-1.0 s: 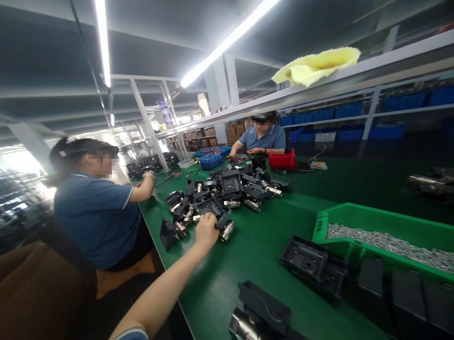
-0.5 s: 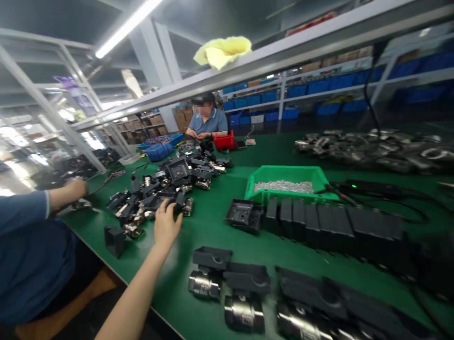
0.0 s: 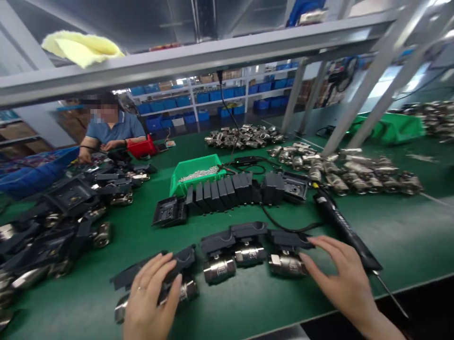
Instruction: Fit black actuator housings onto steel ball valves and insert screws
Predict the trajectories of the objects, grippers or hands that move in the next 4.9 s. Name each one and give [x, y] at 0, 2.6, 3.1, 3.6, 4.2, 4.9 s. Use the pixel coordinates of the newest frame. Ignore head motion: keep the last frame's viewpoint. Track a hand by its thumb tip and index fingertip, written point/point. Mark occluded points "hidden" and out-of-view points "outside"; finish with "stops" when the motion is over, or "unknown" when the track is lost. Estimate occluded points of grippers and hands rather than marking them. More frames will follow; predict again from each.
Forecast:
steel ball valve with black housing: [287, 255] hidden hidden [294, 245] stops
handful of silver screws: hidden [198, 176] [198, 158] [258, 252] [239, 311] [241, 310]
right hand: [301, 251]/[301, 238] [196, 179]/[200, 178] [190, 159]/[193, 163] [241, 231]/[252, 244] [227, 283]/[212, 278] [223, 281]/[213, 279]

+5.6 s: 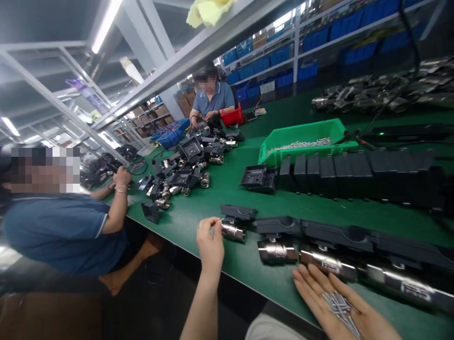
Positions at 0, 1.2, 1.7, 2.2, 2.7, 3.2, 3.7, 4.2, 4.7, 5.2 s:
steel ball valve with black housing: [277, 241] [277, 241] [277, 241] [277, 241] [277, 241] [277, 241] [277, 241] [277, 241] [280, 234] [285, 226]
steel ball valve with black housing: [331, 249] [331, 249] [331, 249] [331, 249] [331, 249] [331, 249] [331, 249] [331, 249] [319, 244] [336, 244]
handful of silver screws: [340, 310] [348, 306] [351, 310] [355, 314] [350, 318] [341, 313] [341, 313] [342, 313] hidden hidden
left hand: [221, 222]/[224, 224] [310, 282]/[318, 284] unknown
right hand: [320, 289]/[312, 265] [336, 271]/[306, 259] [414, 237]/[381, 235] [340, 274]/[312, 263] [325, 280]/[313, 267] [322, 286]/[309, 267] [324, 288]/[309, 267] [335, 278]/[307, 265] [336, 240]/[318, 216] [358, 241]/[334, 223]

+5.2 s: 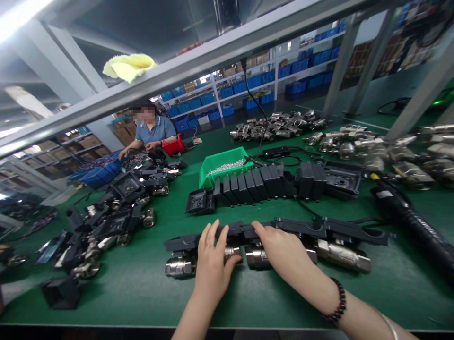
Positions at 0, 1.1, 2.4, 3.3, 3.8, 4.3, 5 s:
left hand: [227, 251]/[227, 227] [256, 288]/[264, 288] [208, 246]/[212, 242] [261, 294]/[268, 294] [243, 273]/[254, 273] [220, 248]/[224, 242] [226, 244]/[227, 244]
right hand: [268, 238]/[255, 228] [265, 263]/[245, 261] [267, 266]/[251, 262] [267, 262]/[249, 262] [271, 266]/[250, 264] stops

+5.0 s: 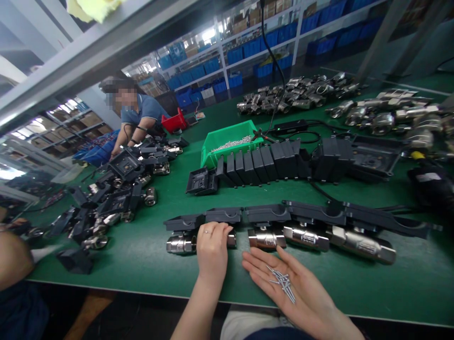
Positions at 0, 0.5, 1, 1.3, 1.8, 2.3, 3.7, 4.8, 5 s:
steel ball valve with black housing: [309, 227] [309, 227] [309, 227] [309, 227] [309, 227] [309, 227] [309, 227] [327, 232] [335, 232]
steel ball valve with black housing: [367, 235] [367, 235] [367, 235] [367, 235] [367, 235] [367, 235] [367, 235] [403, 227] [399, 232]
handful of silver screws: [282, 283] [285, 283] [285, 284] [289, 284] [307, 286] [309, 283] [269, 279] [248, 273] [256, 275]
left hand: [228, 226]/[228, 226] [228, 225]/[227, 223] [271, 266]/[274, 270] [263, 266]/[269, 273] [248, 230]/[249, 230] [254, 227]/[254, 225] [265, 252]/[271, 247] [244, 251]/[253, 241] [250, 252]/[264, 244]
right hand: [277, 248]/[252, 250] [276, 246]/[252, 249] [275, 248]/[253, 249] [281, 249]/[258, 247] [300, 249]/[270, 251] [301, 246]/[271, 250] [291, 266]/[269, 255] [318, 240]/[302, 212] [285, 262]/[276, 261]

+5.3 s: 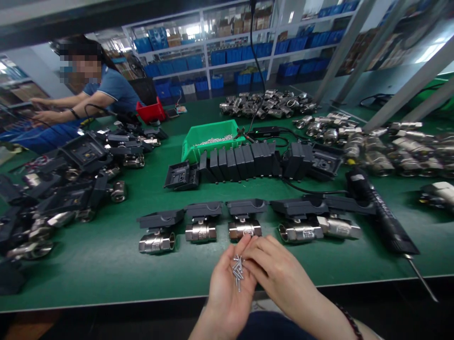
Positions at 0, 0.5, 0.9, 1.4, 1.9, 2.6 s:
handful of silver screws: [238, 270] [231, 270] [230, 271] [235, 275] [256, 273] [232, 291]
left hand: [234, 247]/[247, 236] [230, 247]/[239, 239] [229, 249]/[238, 241] [232, 251]/[243, 242] [260, 253]/[264, 245] [235, 265]/[237, 271]
right hand: [247, 257]/[241, 265] [253, 218]/[252, 219] [252, 218]/[250, 220] [252, 257]/[242, 253] [266, 259]/[263, 267] [254, 249]/[252, 249]

